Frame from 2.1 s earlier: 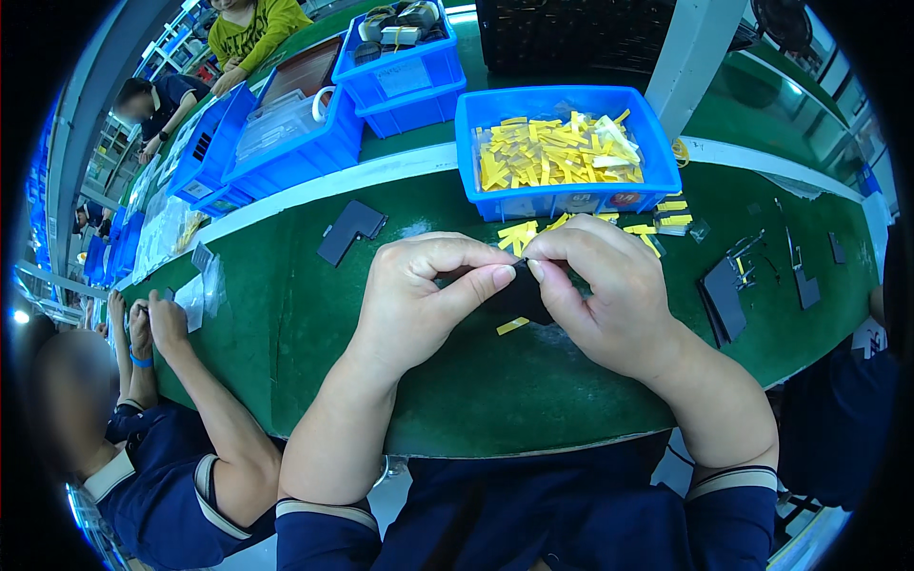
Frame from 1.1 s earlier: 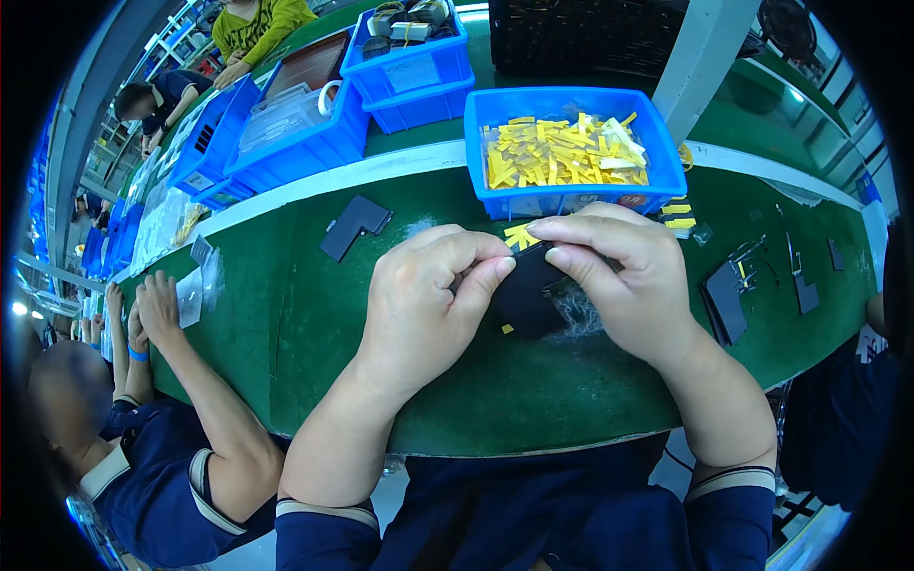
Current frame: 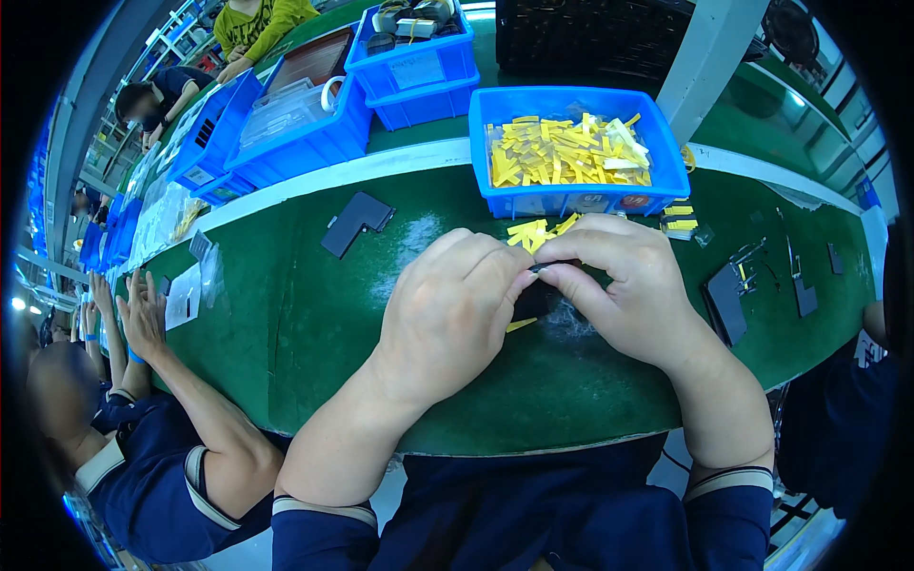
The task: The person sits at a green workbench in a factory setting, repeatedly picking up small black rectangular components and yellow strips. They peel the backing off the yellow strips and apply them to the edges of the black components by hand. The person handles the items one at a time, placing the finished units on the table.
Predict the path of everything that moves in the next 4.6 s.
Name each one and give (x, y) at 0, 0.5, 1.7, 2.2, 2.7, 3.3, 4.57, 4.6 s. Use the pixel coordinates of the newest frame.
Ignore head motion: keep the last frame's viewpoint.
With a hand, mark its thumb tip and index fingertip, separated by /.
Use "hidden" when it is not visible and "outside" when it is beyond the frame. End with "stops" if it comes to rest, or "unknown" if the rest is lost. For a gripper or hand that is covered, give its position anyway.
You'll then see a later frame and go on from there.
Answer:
black L-shaped component: (537, 293) (535, 275) (526, 276) (528, 278) (528, 281) (525, 289) stops
left hand: (524, 275)/(521, 263) (508, 267)/(509, 249) (502, 256)/(501, 245) (504, 264)/(496, 262) (509, 270)/(501, 258) (515, 270)/(509, 258) (499, 262)/(506, 254) (498, 262)/(507, 254)
right hand: (554, 273)/(551, 253) (566, 252)/(571, 240) (554, 261)/(561, 250) (552, 262)/(557, 255) (556, 265)/(559, 256) stops

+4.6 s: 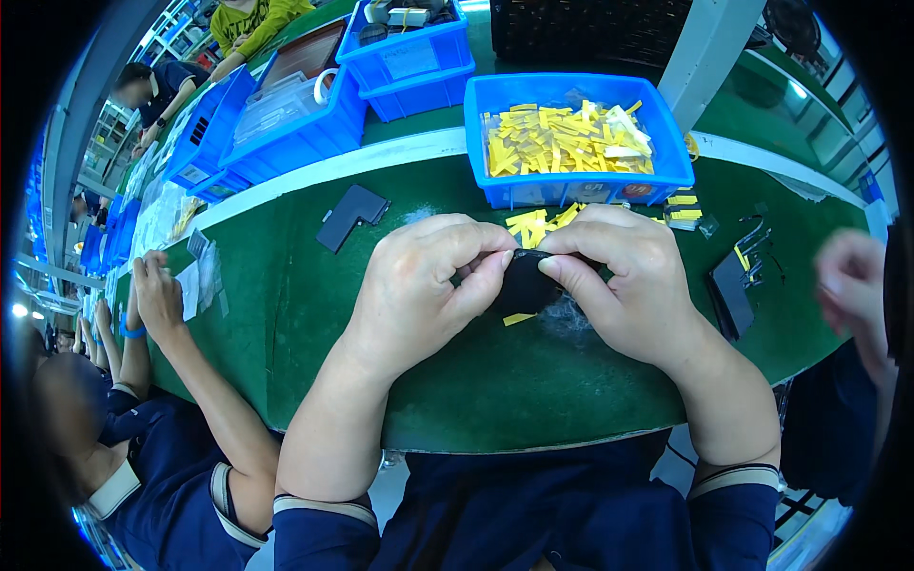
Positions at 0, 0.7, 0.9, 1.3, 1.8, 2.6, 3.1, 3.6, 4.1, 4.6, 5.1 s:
black L-shaped component: (524, 285) (525, 279) (525, 279) (525, 281) (526, 284) (529, 291) (529, 287) (533, 288) (546, 278) stops
left hand: (496, 255)/(504, 246) (499, 251)/(498, 240) (497, 252)/(498, 247) (503, 257)/(496, 258) (508, 263)/(498, 253) (513, 266)/(510, 256) (511, 269)/(510, 255) (523, 265)/(517, 253) (523, 261)/(521, 249) (517, 266)/(514, 253) (531, 266)/(521, 247)
right hand: (553, 264)/(557, 254) (558, 255)/(561, 247) (554, 256)/(561, 245) (555, 260)/(559, 247) (554, 263)/(559, 249) (557, 266)/(556, 249) (560, 261)/(556, 241) (548, 256)/(545, 243) (562, 234)/(554, 225) (569, 224)/(564, 215) (564, 234)/(561, 222)

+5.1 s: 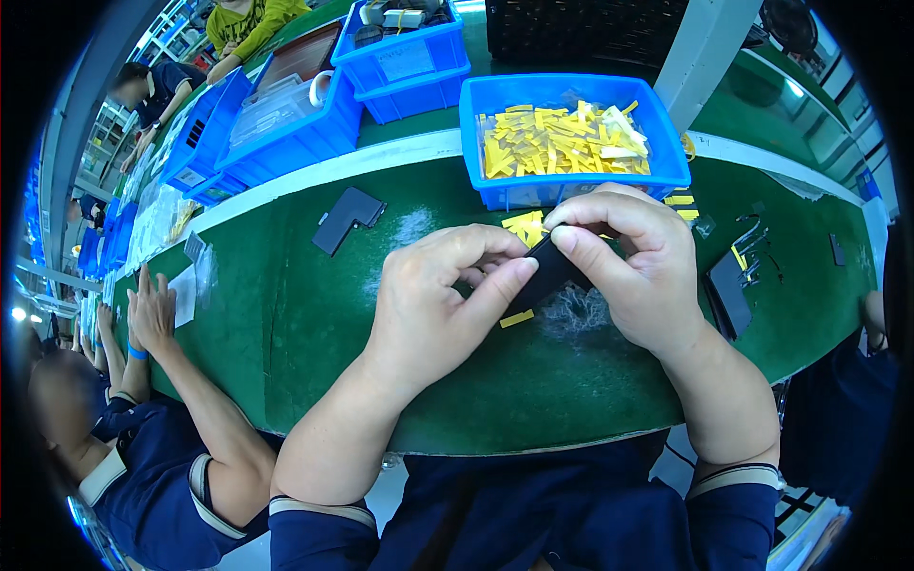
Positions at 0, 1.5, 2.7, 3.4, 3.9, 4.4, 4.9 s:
black L-shaped component: (546, 274) (548, 284) (337, 214) stops
black L-shaped component with wires: (728, 291) (728, 291) (728, 291) (729, 285) (670, 345) (535, 322) (538, 297)
stack of black wired components: (725, 311) (725, 311) (725, 311) (724, 298) (665, 358) (535, 344) (551, 358)
yellow backing strip: (738, 257) (738, 257) (738, 257) (740, 259) (685, 309) (548, 281) (548, 245)
left hand: (527, 268)/(517, 248) (527, 292)/(526, 276) (309, 216)/(301, 205) (429, 219)/(424, 195) (503, 277)/(512, 248) (527, 309)/(509, 288) (524, 273)/(519, 259)
right hand: (560, 235)/(557, 222) (568, 243)/(560, 233) (556, 217)/(546, 190) (729, 318)/(753, 283) (671, 388)/(695, 341) (533, 378)/(559, 340) (591, 328)/(609, 279)

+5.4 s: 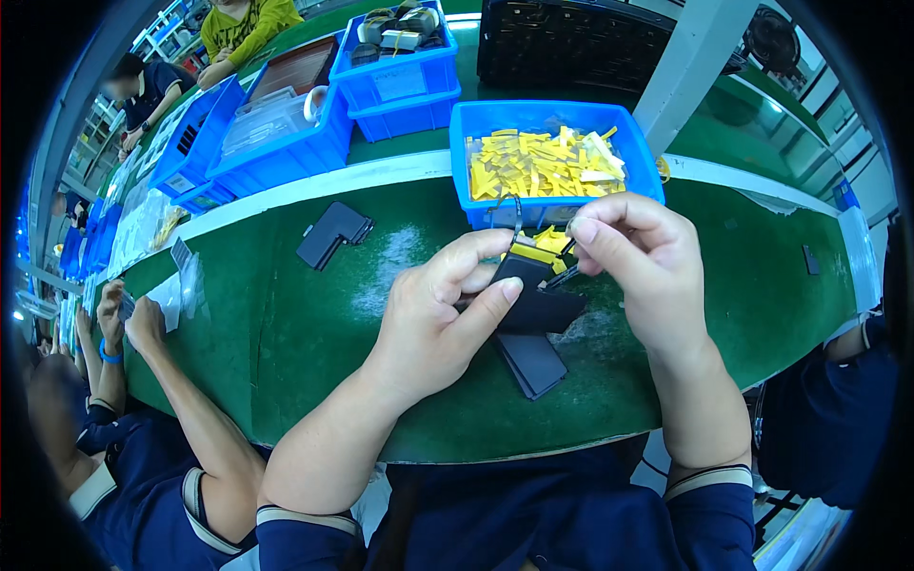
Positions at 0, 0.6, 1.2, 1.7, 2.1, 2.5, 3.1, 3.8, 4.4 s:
black L-shaped component with wires: (527, 298) (527, 297) (530, 302) (545, 319) (542, 322) (532, 300) (534, 302) (534, 297) (532, 293)
left hand: (501, 285)/(502, 238) (502, 280)/(496, 235) (508, 280)/(502, 237) (502, 292)/(505, 247) (495, 284)/(503, 246) (499, 292)/(491, 244) (518, 300)/(513, 253) (521, 302)/(512, 254) (510, 289)/(493, 239)
right hand: (577, 226)/(572, 229) (574, 230)/(570, 212) (571, 232)/(571, 228) (579, 244)/(575, 241) (557, 244)/(538, 230) (562, 237)/(562, 212) (545, 273)/(553, 258) (554, 277)/(555, 255) (548, 264)/(558, 243)

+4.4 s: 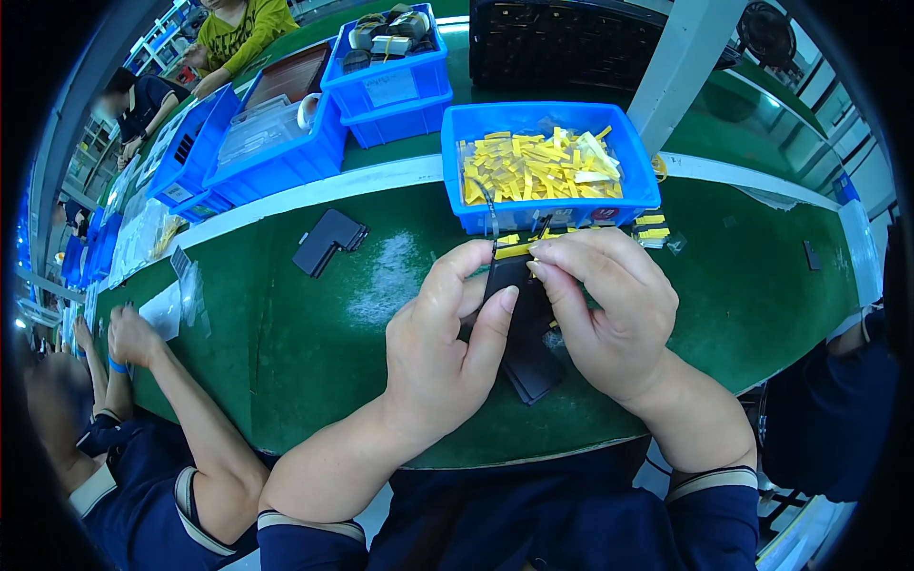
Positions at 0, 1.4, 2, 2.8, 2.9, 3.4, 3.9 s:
black L-shaped component with wires: (520, 298) (523, 298) (508, 301) (528, 314) (523, 314) (520, 322) (522, 324)
yellow backing strip: (513, 251) (516, 255) (508, 288) hidden hidden hidden hidden
left hand: (501, 295)/(482, 244) (511, 298)/(490, 249) (491, 277)/(474, 233) (512, 299)/(510, 267) (513, 297)/(509, 271) (507, 302)/(497, 283) (502, 306)/(503, 284)
right hand: (538, 268)/(547, 247) (540, 257)/(546, 248) (533, 291)/(540, 284) (545, 277)/(547, 262) (543, 280)/(545, 264) (535, 278)/(529, 272) (540, 289)/(539, 276)

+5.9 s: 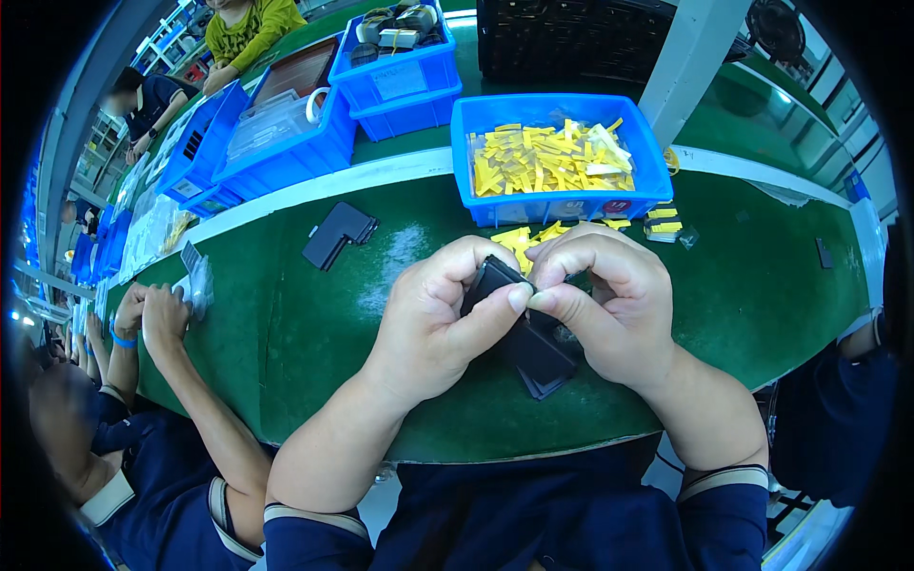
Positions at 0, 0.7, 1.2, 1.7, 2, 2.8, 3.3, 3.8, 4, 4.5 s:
black L-shaped component with wires: (516, 317) (517, 289) (527, 305) (530, 311) stops
left hand: (522, 292)/(518, 284) (503, 272)/(494, 222) (519, 290)/(513, 240) (520, 288)/(513, 253) (504, 277)/(505, 270) (504, 289)/(510, 276) (505, 286)/(508, 266) (499, 294)/(501, 282) (497, 296)/(502, 284) (500, 284)/(504, 275)
right hand: (531, 294)/(545, 284) (539, 262)/(537, 245) (545, 269)/(542, 257) (543, 268)/(546, 250) (540, 267)/(541, 255) (538, 274)/(539, 260) (543, 272)/(544, 260) (545, 275)/(543, 260) (546, 273)/(546, 263) (548, 266)/(534, 255)

